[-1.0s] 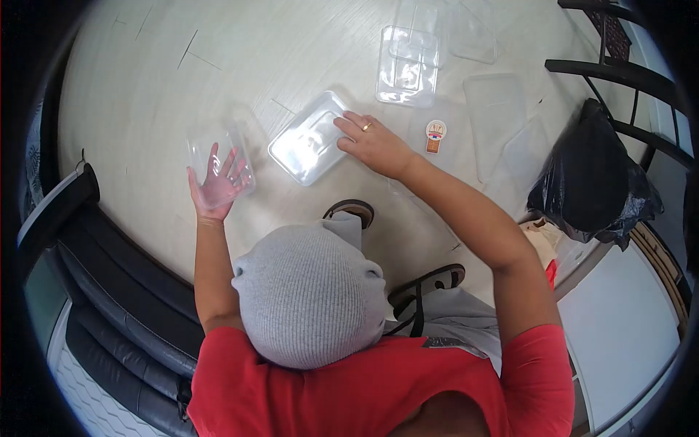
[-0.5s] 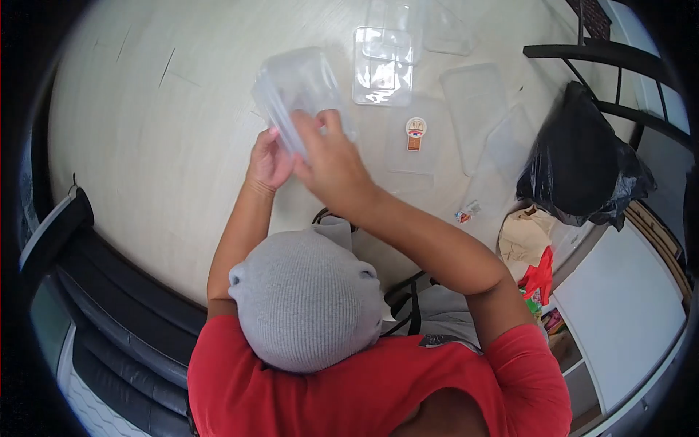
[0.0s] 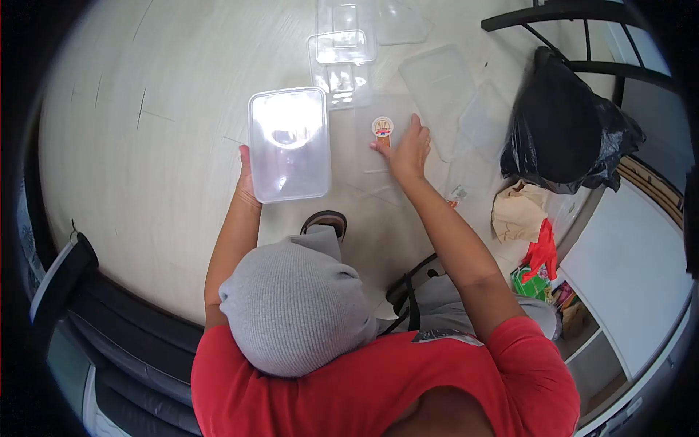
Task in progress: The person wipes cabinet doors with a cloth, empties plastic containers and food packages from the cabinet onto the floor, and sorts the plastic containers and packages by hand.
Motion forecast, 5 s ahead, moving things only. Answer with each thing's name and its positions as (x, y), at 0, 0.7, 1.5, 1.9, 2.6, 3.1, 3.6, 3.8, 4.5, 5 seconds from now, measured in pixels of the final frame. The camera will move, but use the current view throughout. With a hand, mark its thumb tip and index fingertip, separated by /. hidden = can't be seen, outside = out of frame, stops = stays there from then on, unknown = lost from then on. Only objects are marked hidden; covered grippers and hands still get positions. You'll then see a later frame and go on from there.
clear plastic container with orange sticker: (386, 137) (495, 158) (544, 296) (520, 383) (505, 417) outside (494, 377) (511, 432) hidden hidden
red bag: (542, 251) (542, 251) (576, 292) (548, 372) (539, 404) (515, 419) (558, 428) (578, 399) (514, 412) outside
left hand: (236, 147)/(285, 127) (488, 158)/(474, 134) (551, 296)/(534, 287) (534, 383)/(529, 363) (542, 422)/(543, 422) outside/(541, 436) outside outside unknown
right hand: (389, 137)/(417, 123) (524, 169)/(537, 158) (553, 317)/(550, 296) (519, 410)/(526, 388) (493, 436)/(514, 410) outside (470, 388)/(499, 384) outside/(515, 434) (490, 427)/(499, 412) outside

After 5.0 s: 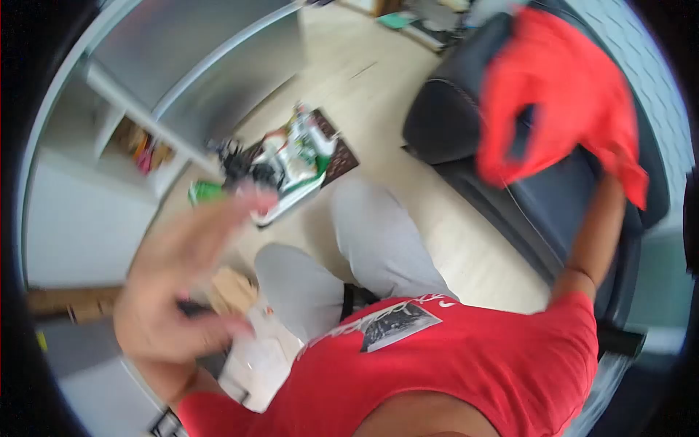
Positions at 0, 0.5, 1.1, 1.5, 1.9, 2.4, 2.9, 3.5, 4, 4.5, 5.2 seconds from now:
red bag: (562, 98) (580, 160) (580, 160) (580, 160) hidden hidden hidden hidden hidden hidden hidden
tangled black straps: (242, 166) (242, 166) (234, 194) (217, 377) (234, 352) stops
white and green rice bag: (300, 151) (300, 151) (311, 142) (277, 136) (216, 246) (201, 390) (176, 326) (193, 237) (193, 237) (193, 237) (214, 219)
storage bin with white windowed lid: (282, 199) (282, 199) (282, 199) (282, 199) (282, 199) (275, 183) (283, 178) (344, 142) (321, 146) stops
brown paper bag: (233, 291) (233, 291) (233, 291) (233, 291) (233, 291) (233, 291) (233, 291) (233, 291) (241, 308) (272, 374) (260, 367)
green plastic package: (205, 193) (205, 193) (205, 193) (205, 193) (205, 193) (205, 193) (205, 193) (205, 193) (205, 193) (226, 210) (315, 171)
left hand: (258, 334)/(247, 188) (188, 271)/(178, 264) (212, 244)/(207, 231) (194, 409)/(192, 406) (254, 313)/(203, 325) (211, 404)/(200, 401) (197, 351)/(190, 351) (211, 237)/(208, 250) (277, 298)/(261, 293) (289, 336)/(284, 341) (230, 221)/(226, 208)
right hand: (597, 107)/(604, 97) (557, 116)/(561, 108) (335, 125)/(332, 115) (308, 121)/(299, 118) (243, 217)/(235, 204) (269, 169)/(277, 145) (305, 160)/(315, 146) (372, 131)/(374, 132) (254, 211)/(241, 206) (253, 221)/(250, 220) (343, 204)/(345, 199)

